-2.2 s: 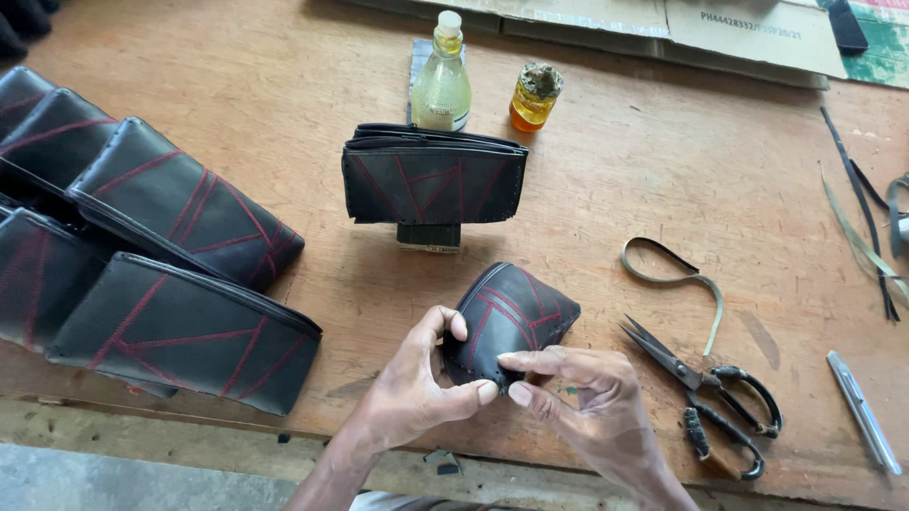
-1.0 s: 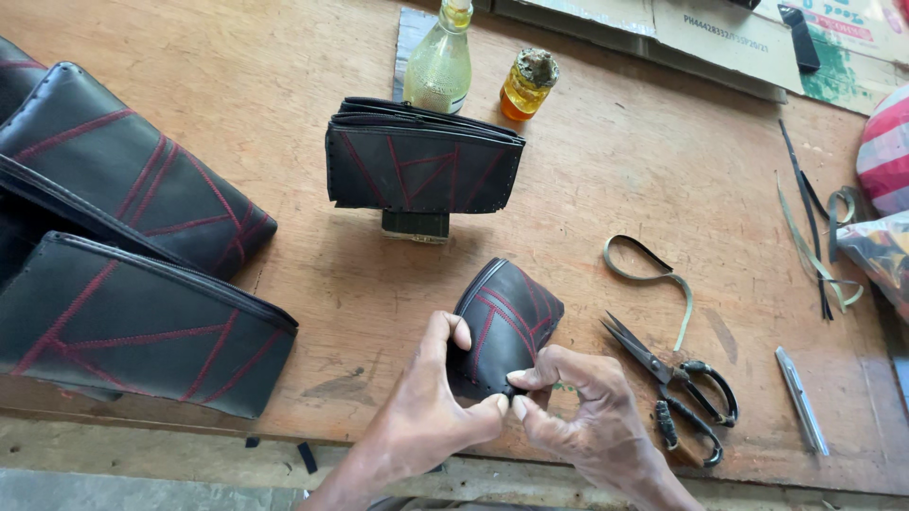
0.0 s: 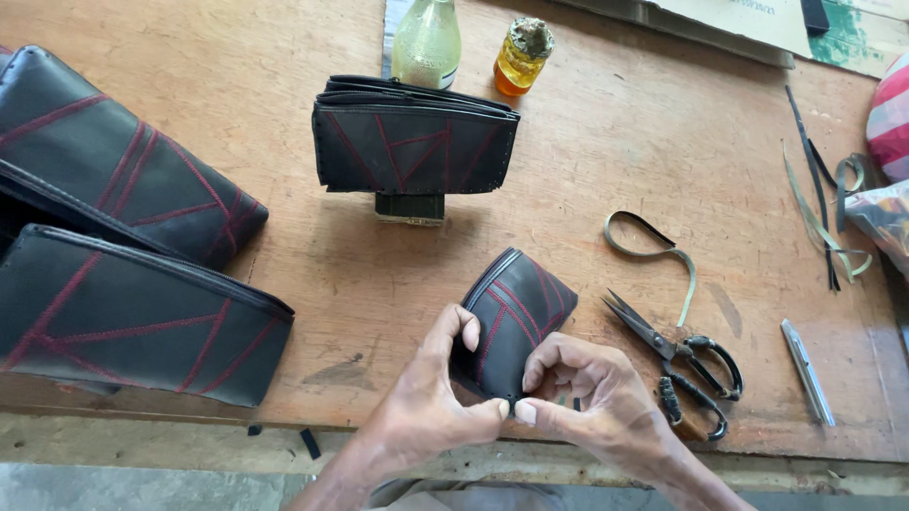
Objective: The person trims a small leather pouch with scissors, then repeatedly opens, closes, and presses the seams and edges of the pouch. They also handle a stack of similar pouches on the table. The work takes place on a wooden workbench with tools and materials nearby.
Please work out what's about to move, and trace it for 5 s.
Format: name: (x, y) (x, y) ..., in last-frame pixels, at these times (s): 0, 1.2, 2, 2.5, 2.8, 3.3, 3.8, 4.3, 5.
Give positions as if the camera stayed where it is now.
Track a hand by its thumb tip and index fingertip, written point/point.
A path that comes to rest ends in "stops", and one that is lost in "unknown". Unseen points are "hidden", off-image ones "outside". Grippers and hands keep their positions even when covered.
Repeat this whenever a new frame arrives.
black leather pouch with red stitching: (511, 324) (480, 290) (488, 295) (492, 310) (489, 305) (492, 308) (498, 297) (498, 291) (503, 304)
left hand: (502, 408)/(471, 348) (480, 332)/(491, 280) (481, 359)/(464, 255) (494, 385)/(480, 321) (486, 384)/(470, 315) (491, 374)/(475, 316) (506, 362)/(478, 289) (517, 348)/(483, 284) (520, 374)/(484, 314)
right hand: (521, 411)/(531, 387) (502, 330)/(502, 298) (512, 360)/(505, 320) (510, 391)/(509, 351) (509, 382)/(506, 348) (513, 372)/(507, 345) (531, 354)/(532, 323) (534, 330)/(545, 316) (552, 356)/(547, 334)

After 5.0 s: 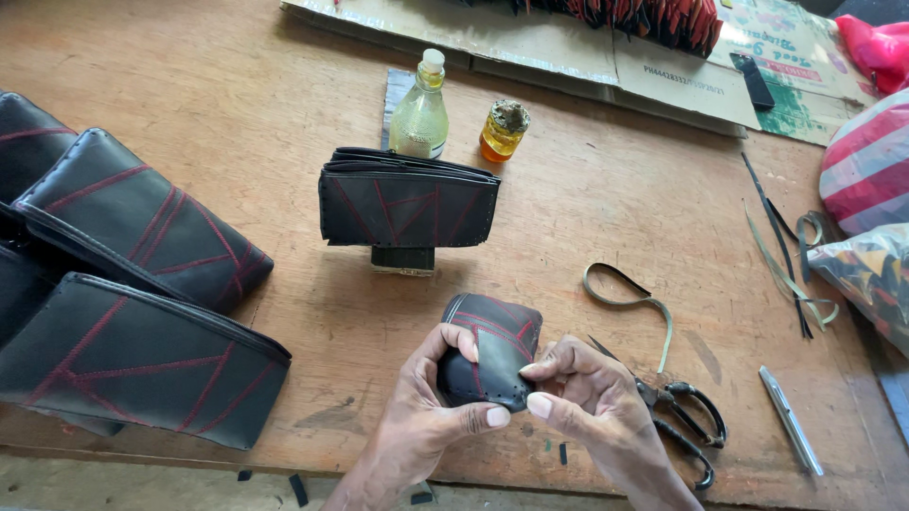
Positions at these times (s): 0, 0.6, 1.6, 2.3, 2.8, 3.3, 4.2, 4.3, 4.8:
black leather pouch with red stitching: (490, 351) (513, 387) (497, 346) (502, 354) (504, 353) (509, 352) (515, 366) (515, 368) (461, 357)
left hand: (506, 419)/(471, 360) (527, 504)/(535, 474) (475, 406)/(462, 348) (506, 428)/(481, 351) (513, 421)/(487, 350) (519, 419)/(490, 352) (525, 449)/(491, 386) (526, 451)/(492, 387) (512, 442)/(491, 381)
right hand: (539, 403)/(533, 381) (578, 388)/(536, 348) (487, 410)/(494, 373) (533, 433)/(527, 400) (535, 429)/(533, 398) (540, 429)/(542, 406) (549, 450)/(547, 422) (548, 454)/(548, 425) (528, 430)/(530, 417)

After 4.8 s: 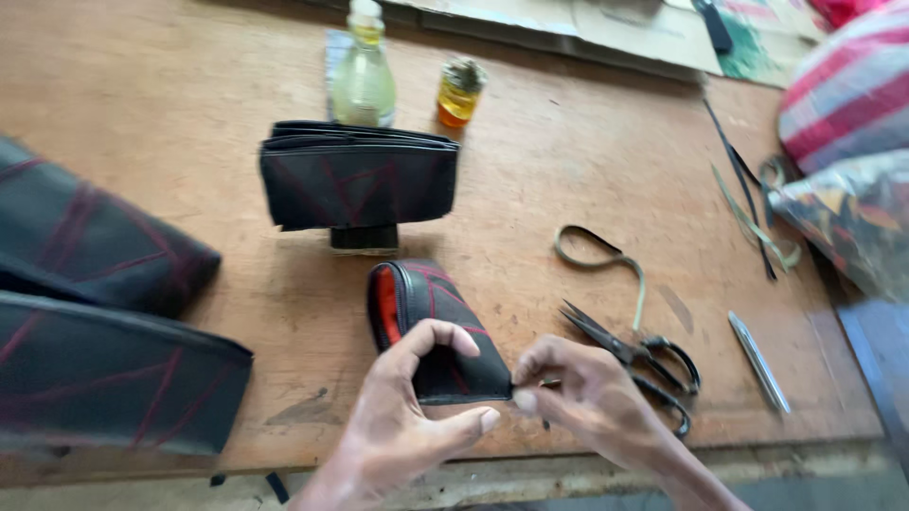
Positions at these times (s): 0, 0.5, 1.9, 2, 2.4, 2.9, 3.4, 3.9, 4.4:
black leather pouch with red stitching: (438, 334) (448, 328) (450, 336) (450, 341) (436, 315) (446, 361) (468, 387) (469, 383) (480, 349)
left hand: (494, 413)/(469, 354) (476, 375)/(442, 305) (457, 411)/(477, 357) (461, 416)/(469, 368) (453, 389)/(444, 321) (460, 359)/(436, 275) (468, 370)/(471, 316) (469, 369)/(468, 311) (517, 411)/(470, 280)
right hand: (510, 397)/(512, 384) (503, 379)/(511, 347) (495, 397)/(494, 371) (487, 407)/(489, 379) (481, 381)/(476, 303) (458, 399)/(480, 313) (479, 353)/(475, 324) (473, 339)/(477, 330) (488, 410)/(504, 308)

